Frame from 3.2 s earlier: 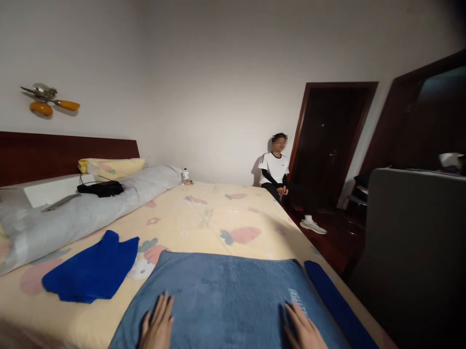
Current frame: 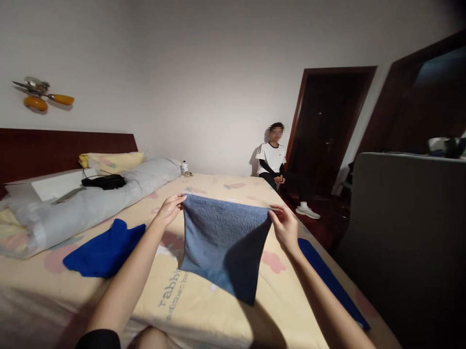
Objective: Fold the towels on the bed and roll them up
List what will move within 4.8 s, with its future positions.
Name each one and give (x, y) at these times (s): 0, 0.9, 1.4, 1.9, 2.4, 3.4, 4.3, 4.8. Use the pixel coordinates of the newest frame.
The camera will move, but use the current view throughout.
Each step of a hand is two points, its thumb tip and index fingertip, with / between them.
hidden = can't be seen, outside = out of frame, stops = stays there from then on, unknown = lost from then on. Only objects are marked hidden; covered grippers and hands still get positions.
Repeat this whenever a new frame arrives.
gray-blue towel with white lettering: (224, 242) (222, 238) (221, 237) (224, 214) (223, 242) (224, 263) stops
left hand: (188, 197)/(187, 197) (183, 204)/(181, 201) (183, 199)/(180, 199) (194, 190)/(191, 187) (186, 256)/(187, 257) (218, 279)/(223, 264) (216, 263)/(218, 252) (217, 257)/(219, 245)
right hand: (269, 210)/(269, 208) (261, 202)/(262, 202) (259, 197)/(263, 202) (254, 188)/(255, 188) (260, 258)/(260, 262) (225, 283)/(221, 266) (222, 269)/(221, 256) (224, 265)/(223, 252)

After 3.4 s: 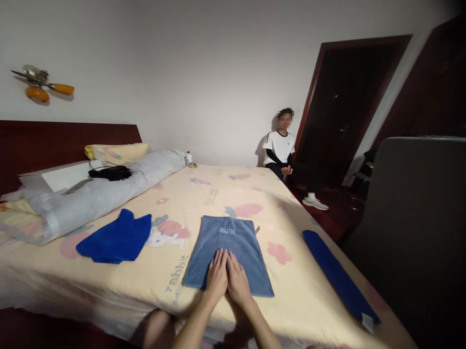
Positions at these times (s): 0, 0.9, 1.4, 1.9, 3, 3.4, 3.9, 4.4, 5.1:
gray-blue towel with white lettering: (228, 252) (228, 252) (228, 252) (228, 252) (228, 252) (228, 256) (229, 258) stops
left hand: (223, 268)/(227, 254) (220, 253)/(223, 242) (222, 247)/(223, 235) (219, 235)/(218, 226) (205, 291)/(213, 273) (188, 288)/(197, 277) (182, 287)/(193, 284) (185, 280)/(187, 280) (199, 286)/(209, 272)
right hand: (229, 273)/(226, 256) (227, 259)/(226, 246) (229, 255)/(228, 243) (235, 236)/(237, 229) (252, 297)/(245, 277) (268, 298)/(262, 288) (271, 298)/(267, 294) (270, 291)/(267, 286) (253, 291)/(249, 281)

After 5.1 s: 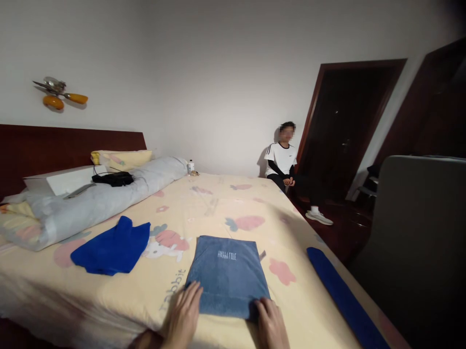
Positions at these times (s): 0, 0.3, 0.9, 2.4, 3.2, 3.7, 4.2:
left hand: (195, 304)/(206, 289) (219, 325)/(226, 298) (177, 308)/(192, 299) (182, 307)/(197, 289) (187, 289)/(195, 274) (198, 305)/(208, 283) (184, 287)/(191, 278)
right hand: (253, 314)/(249, 301) (234, 321)/(227, 299) (268, 317)/(260, 305) (271, 316)/(260, 296) (262, 298)/(258, 284) (258, 309)/(250, 286) (266, 289)/(259, 278)

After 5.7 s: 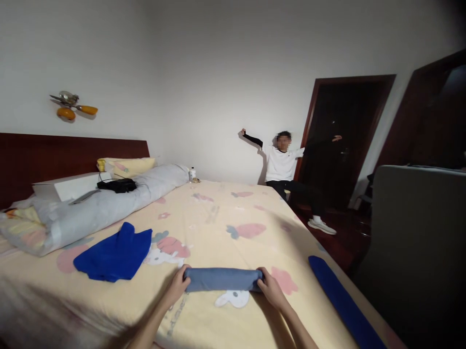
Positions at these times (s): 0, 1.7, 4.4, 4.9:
gray-blue towel with white lettering: (224, 279) (231, 263) (323, 298) (323, 298)
royal blue towel with white tag: (115, 254) (115, 254) (135, 264) (181, 290)
right hand: (261, 281)/(256, 274) (254, 237)/(247, 230) (287, 335)/(281, 318) (231, 303)/(227, 292)

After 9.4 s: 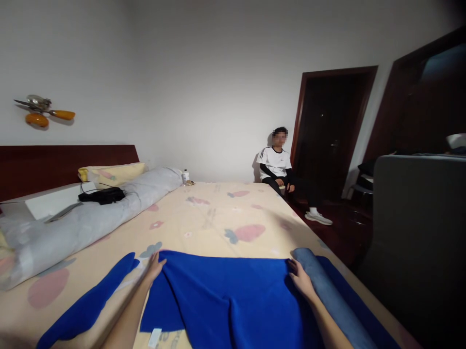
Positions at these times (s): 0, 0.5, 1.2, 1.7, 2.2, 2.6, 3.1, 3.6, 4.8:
royal blue towel with white tag: (229, 299) (233, 306) (224, 311) stops
left hand: (164, 258)/(161, 251) (147, 306)/(146, 300) (125, 315)/(130, 302) outside/(228, 312) outside outside (204, 320)/(203, 297) (187, 304)/(189, 284) (181, 284)/(178, 270)
right hand: (290, 271)/(288, 258) (308, 323)/(308, 306) (326, 343)/(313, 318) (280, 322)/(286, 299) (281, 340)/(286, 312) (282, 337)/(286, 309) (267, 328)/(270, 302) (253, 306)/(251, 287) (280, 291)/(282, 276)

